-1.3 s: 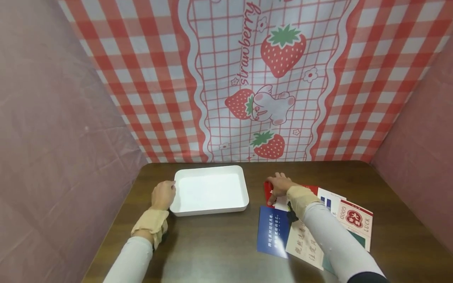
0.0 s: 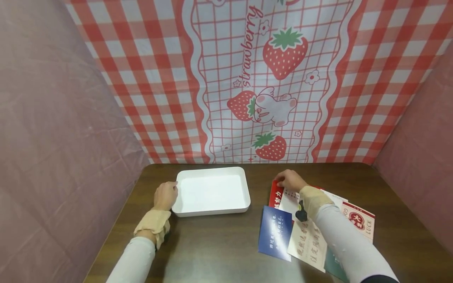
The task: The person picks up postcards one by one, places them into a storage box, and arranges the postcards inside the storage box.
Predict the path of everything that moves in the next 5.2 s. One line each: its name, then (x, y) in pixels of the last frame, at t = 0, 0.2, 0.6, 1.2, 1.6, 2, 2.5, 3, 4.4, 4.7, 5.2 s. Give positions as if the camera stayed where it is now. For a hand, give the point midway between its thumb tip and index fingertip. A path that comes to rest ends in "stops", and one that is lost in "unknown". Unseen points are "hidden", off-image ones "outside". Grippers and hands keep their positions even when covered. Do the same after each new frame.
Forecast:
red postcard with large white characters: (277, 196) (277, 194) (274, 193) (267, 186) (270, 184) (270, 181) (270, 176) (266, 173) (246, 174) (241, 176) (231, 182)
right hand: (280, 182) (280, 179) (282, 175) (286, 174) (289, 171) (290, 168) (290, 164) (287, 162) (268, 164) (262, 166) (252, 171)

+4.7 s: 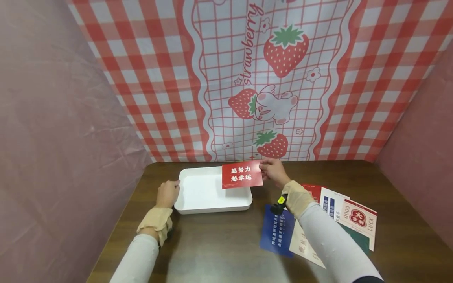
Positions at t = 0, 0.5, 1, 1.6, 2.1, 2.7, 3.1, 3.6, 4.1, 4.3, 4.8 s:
red postcard with large white characters: (242, 175) (233, 181) (225, 186) (218, 189) stops
right hand: (263, 164) (253, 169) (244, 174) (243, 174) (249, 173) (257, 178) (263, 180) (269, 180) (276, 184) (278, 186) (285, 188)

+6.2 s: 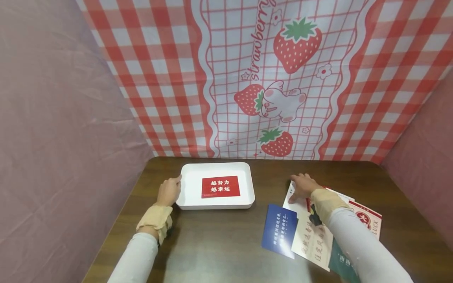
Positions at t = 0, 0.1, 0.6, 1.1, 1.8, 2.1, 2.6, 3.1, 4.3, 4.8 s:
white postcard with small dark text: (296, 204) (296, 204) (296, 204) (296, 203) (297, 202) (297, 200) (295, 198) (291, 195) (281, 180) (280, 176)
right hand: (292, 189) (292, 189) (293, 188) (294, 190) (298, 186) (300, 182) (300, 179) (300, 174) (302, 169) (302, 166)

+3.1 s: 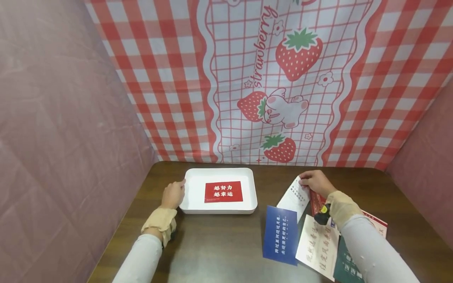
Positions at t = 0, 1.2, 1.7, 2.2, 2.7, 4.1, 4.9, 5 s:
white postcard with small dark text: (294, 200) (284, 185) (283, 181) (279, 179) (276, 177) (265, 174) (259, 174) (259, 176)
right hand: (302, 179) (304, 174) (304, 171) (301, 169) (298, 169) (287, 165) (281, 166) (280, 166)

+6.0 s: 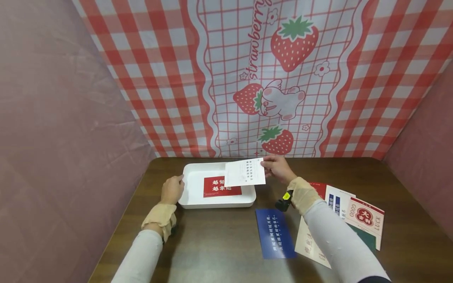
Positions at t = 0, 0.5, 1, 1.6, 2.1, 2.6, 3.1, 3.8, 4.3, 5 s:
white postcard with small dark text: (245, 172) (235, 179) (230, 184) (225, 190) stops
right hand: (264, 162) (254, 168) (248, 171) (246, 174) (253, 172) (261, 176) (269, 179) (280, 183) (286, 184) (296, 184)

